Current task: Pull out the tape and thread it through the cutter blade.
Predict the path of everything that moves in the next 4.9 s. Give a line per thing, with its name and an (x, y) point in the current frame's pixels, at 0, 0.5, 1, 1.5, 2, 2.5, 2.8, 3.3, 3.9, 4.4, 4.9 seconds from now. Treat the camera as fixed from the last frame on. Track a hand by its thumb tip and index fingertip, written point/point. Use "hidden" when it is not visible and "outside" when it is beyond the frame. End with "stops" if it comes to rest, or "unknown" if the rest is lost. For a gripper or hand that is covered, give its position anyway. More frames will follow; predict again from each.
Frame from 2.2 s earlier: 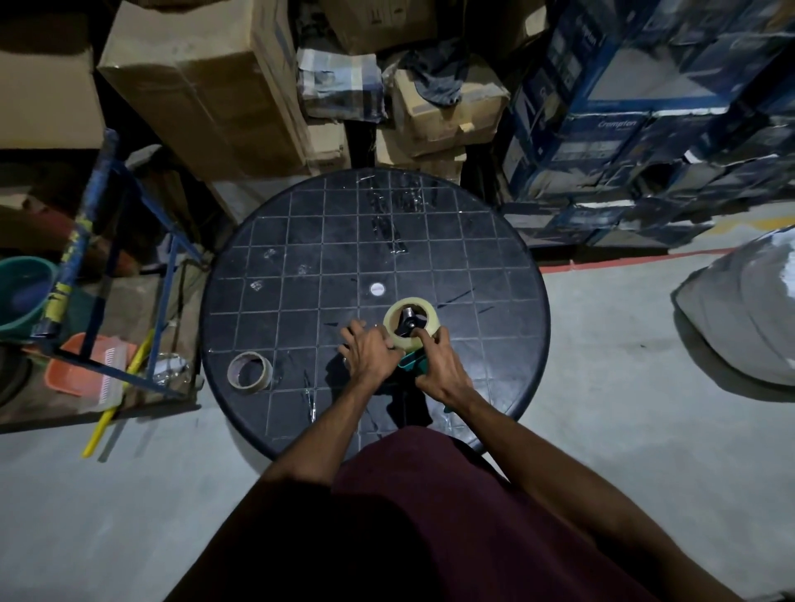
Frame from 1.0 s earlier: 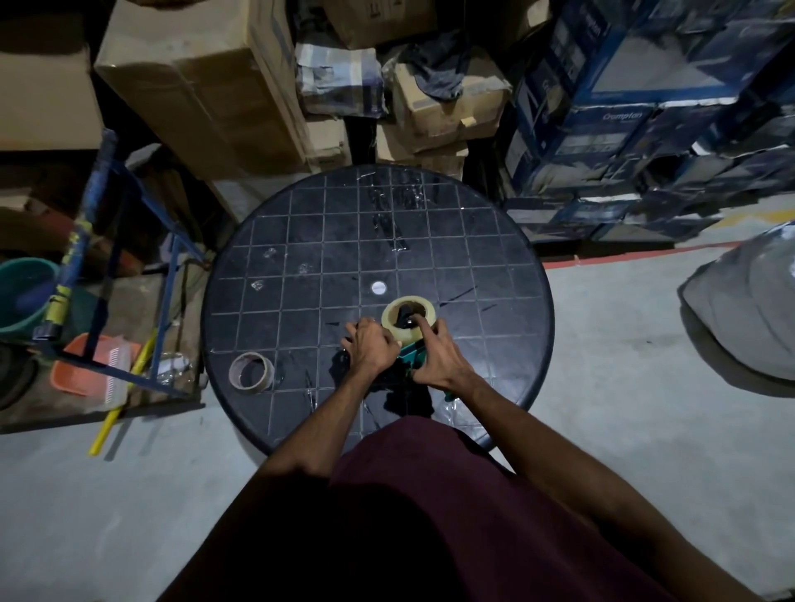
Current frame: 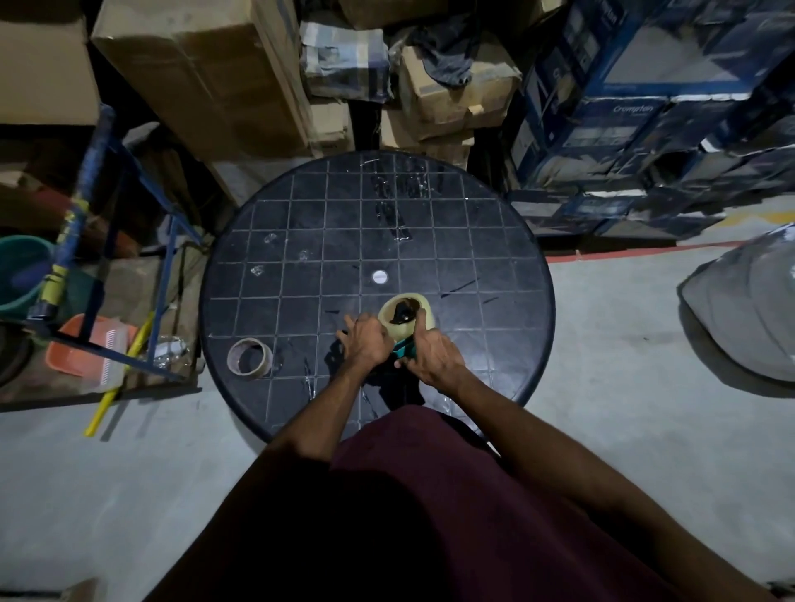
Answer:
teal tape dispenser with tape roll: (405, 338) (404, 346) (403, 340) (394, 333) (386, 326) (404, 325) (409, 330) (409, 331) (412, 330) (406, 334) (400, 342)
left hand: (385, 338)/(381, 340) (381, 350)/(381, 353) (383, 346)/(385, 348) (373, 337)/(373, 338) (362, 336)/(364, 337) (365, 327)/(365, 327) (372, 319)/(367, 321) (378, 329)/(373, 328) (381, 331)/(376, 331) (371, 328)/(369, 328) (366, 324)/(366, 327)
right hand: (399, 362)/(422, 305) (403, 364)/(426, 352) (408, 357)/(426, 347) (398, 347)/(417, 337) (390, 342)/(408, 331) (407, 338)/(427, 331) (405, 340)/(428, 340) (406, 342)/(429, 342) (411, 337)/(429, 342) (415, 338)/(426, 347) (408, 346)/(418, 361)

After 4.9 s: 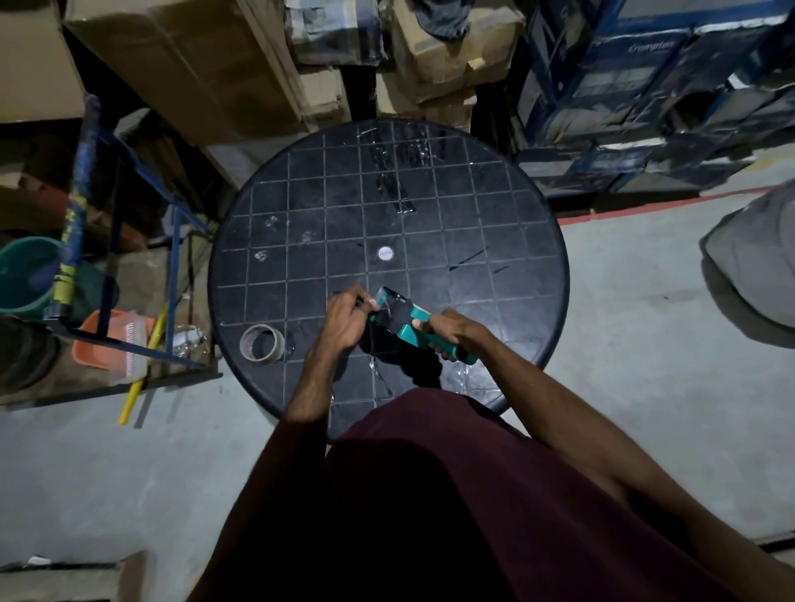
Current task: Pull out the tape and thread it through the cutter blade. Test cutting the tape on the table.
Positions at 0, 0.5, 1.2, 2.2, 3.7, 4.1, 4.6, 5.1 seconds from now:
teal tape dispenser with tape roll: (409, 320) (408, 321) (421, 308) (433, 311) (358, 298) (371, 294) (406, 313) (439, 348)
left hand: (372, 304)/(373, 307) (365, 302)/(371, 306) (352, 323)/(359, 319) (437, 355)/(439, 362) (372, 369)/(383, 344) (375, 362)/(385, 341) (398, 367)/(393, 350) (426, 412)/(429, 402)
right hand: (417, 323)/(428, 337) (421, 325)/(430, 346) (428, 323)/(428, 335) (437, 330)/(432, 331) (449, 283)/(427, 323) (439, 290)/(427, 337) (464, 317)/(447, 311) (487, 318)/(491, 320)

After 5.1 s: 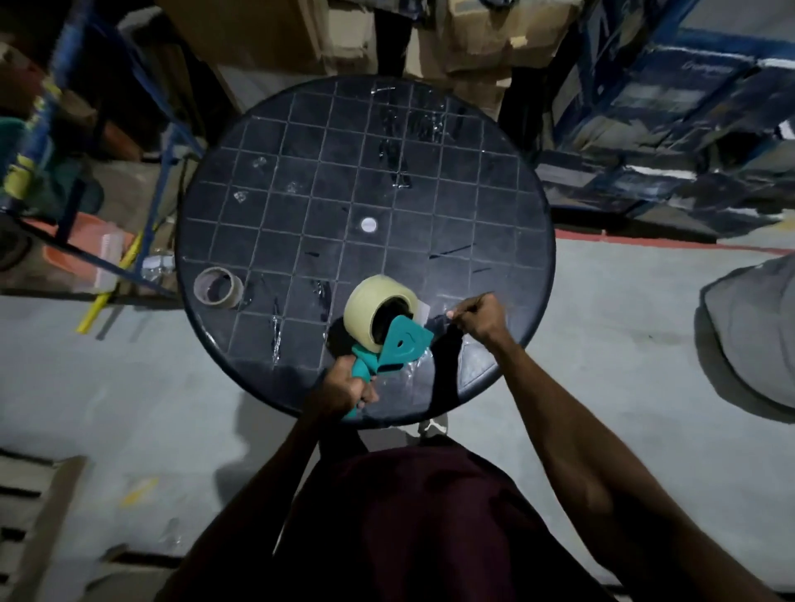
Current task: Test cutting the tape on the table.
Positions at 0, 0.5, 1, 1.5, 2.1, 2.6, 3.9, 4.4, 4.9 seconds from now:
teal tape dispenser with tape roll: (389, 335) (388, 360) (399, 361) (402, 362) (412, 354) (393, 383) (382, 343) (368, 320) (374, 303)
left hand: (358, 395)/(364, 386) (379, 406)/(377, 410) (391, 405)/(376, 397) (392, 408)/(377, 400) (400, 400)/(388, 395) (384, 424)/(369, 428) (369, 381)/(345, 375) (378, 364)/(368, 362) (382, 354)/(365, 341)
right hand: (450, 316)/(453, 319) (441, 334)/(432, 337) (439, 338)/(427, 330) (447, 361)/(436, 342) (448, 360)/(447, 351) (441, 366)/(432, 343) (446, 361)/(434, 330) (441, 362)/(421, 339) (391, 325)/(385, 326)

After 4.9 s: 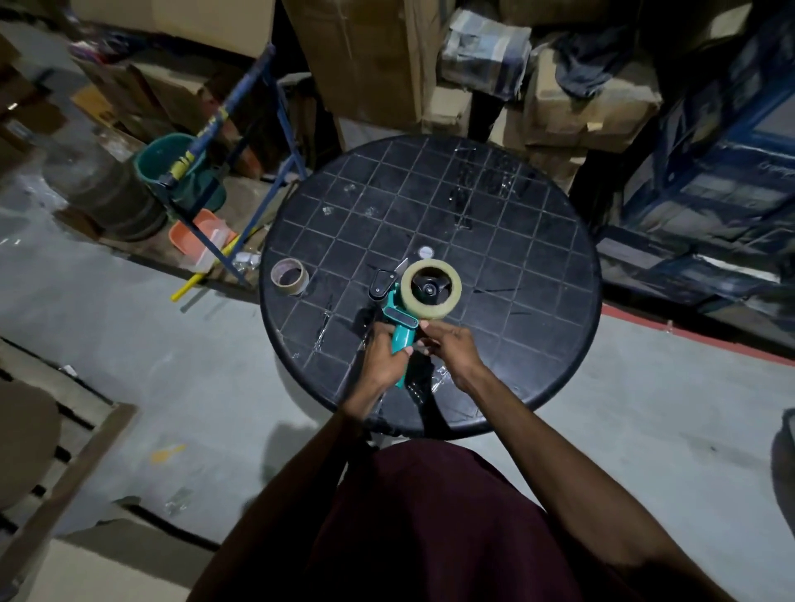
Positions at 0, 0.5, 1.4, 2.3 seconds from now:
teal tape dispenser with tape roll: (412, 305) (418, 303) (391, 272) (424, 257)
left hand: (408, 351)/(396, 337) (410, 354)/(404, 333) (377, 314)/(375, 299) (413, 283)/(412, 276)
right hand: (422, 327)/(417, 328) (422, 341)/(426, 318) (386, 310)/(399, 292) (427, 294)/(429, 276)

